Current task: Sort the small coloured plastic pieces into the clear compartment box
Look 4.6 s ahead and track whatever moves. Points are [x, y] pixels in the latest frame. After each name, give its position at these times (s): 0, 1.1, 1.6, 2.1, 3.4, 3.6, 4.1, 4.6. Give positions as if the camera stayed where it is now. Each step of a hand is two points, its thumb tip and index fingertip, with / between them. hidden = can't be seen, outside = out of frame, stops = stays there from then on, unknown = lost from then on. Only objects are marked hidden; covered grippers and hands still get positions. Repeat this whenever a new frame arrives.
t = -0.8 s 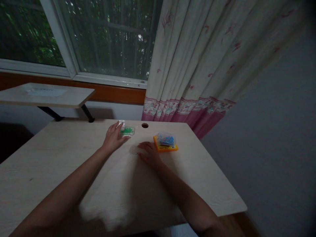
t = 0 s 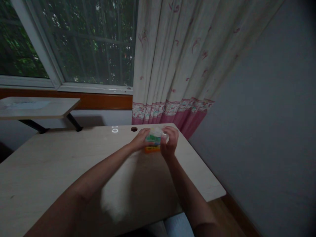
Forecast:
orange plastic case: [153, 147] [160, 145] [164, 142] [165, 143] [163, 142] stops
clear box of blue pieces: [154, 142] [160, 141] [165, 139] stops
clear box for green pieces: [153, 138] [160, 138] [165, 136] stops
small clear box for yellow pieces: [160, 135] [161, 134] [166, 132] [167, 132] stops
small green plastic pieces: [153, 138] [160, 138] [165, 136] stops
left hand: [152, 142]/[153, 130] [158, 153]/[151, 142] [161, 143]/[155, 128] [163, 145]/[159, 129] [115, 171]/[119, 153] [104, 178]/[106, 160] [105, 177]/[107, 162] unknown
right hand: [161, 137]/[161, 131] [164, 148]/[165, 141] [167, 145]/[172, 137] [164, 145]/[171, 140] [165, 154]/[167, 141] [141, 170]/[141, 154] [133, 174]/[134, 159] unknown

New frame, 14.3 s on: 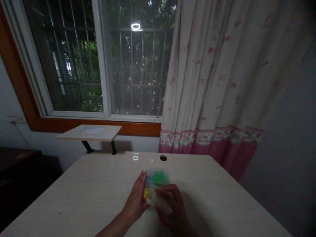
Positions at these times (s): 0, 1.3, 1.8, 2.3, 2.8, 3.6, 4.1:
small clear box for yellow pieces: [158, 200] [147, 204] [148, 202] [146, 203] [155, 205] [122, 195] [84, 180]
small yellow plastic pieces: hidden hidden hidden hidden hidden [125, 208] [86, 185]
left hand: [149, 196]/[146, 173] [148, 208]/[150, 191] [149, 202]/[149, 189] [148, 205]/[149, 189] [155, 230]/[156, 191] [118, 209]/[123, 190] [83, 187]/[79, 177]
right hand: [160, 203]/[158, 190] [152, 211]/[146, 202] [156, 205]/[149, 201] [154, 206]/[149, 202] [168, 193]/[163, 190] [166, 190]/[160, 185] [157, 204]/[150, 195]

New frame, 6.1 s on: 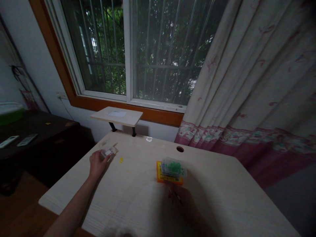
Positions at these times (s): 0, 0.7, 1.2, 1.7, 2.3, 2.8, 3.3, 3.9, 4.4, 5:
clear box for green pieces: [174, 167] [173, 167] [149, 161] [120, 153] [121, 156] [121, 149] [121, 153] [125, 157] stops
small green plastic pieces: [174, 168] [174, 168] [149, 163] [134, 160] [120, 158] [121, 149] [120, 153] [124, 160] [126, 162] [124, 165]
left hand: [110, 154]/[104, 151] [107, 154]/[95, 145] [128, 164]/[131, 152] [122, 155]/[123, 149] [115, 151]/[117, 145] [117, 149]/[118, 146] [118, 157]/[118, 151] [121, 161]/[122, 155] [121, 160]/[123, 154] [125, 158]/[124, 152]
right hand: [170, 190]/[164, 182] [175, 173]/[177, 159] [150, 169]/[149, 154] [124, 158]/[121, 150] [128, 148]/[126, 146] [132, 142]/[129, 141] [132, 155]/[129, 152] [136, 163]/[133, 156] [138, 164]/[133, 158] [138, 162]/[135, 156]

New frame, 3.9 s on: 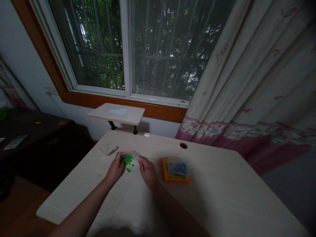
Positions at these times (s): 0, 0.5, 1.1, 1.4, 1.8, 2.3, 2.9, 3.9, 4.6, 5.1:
clear box of blue pieces: [177, 167] [177, 167] [177, 167] [177, 167] [177, 167] [177, 167] [177, 167] [167, 161] [125, 152] [129, 156]
clear box for green pieces: [128, 157] [127, 157] [129, 156] [129, 156] [126, 158] [129, 148] [123, 139] [121, 141] stops
left hand: [125, 162]/[125, 155] [125, 161]/[126, 154] [129, 159]/[127, 153] [126, 158]/[126, 153] [123, 156]/[125, 154] [124, 142]/[123, 139] [121, 139]/[116, 136] [135, 158]/[137, 152] [126, 153]/[127, 149] [130, 154]/[131, 152]
right hand: [141, 163]/[137, 156] [144, 165]/[137, 158] [143, 162]/[139, 156] [144, 161]/[140, 156] [145, 165]/[137, 160] [144, 162]/[144, 152] [145, 160]/[142, 153] [166, 169]/[164, 154] [129, 157]/[126, 150] [133, 158]/[131, 153]

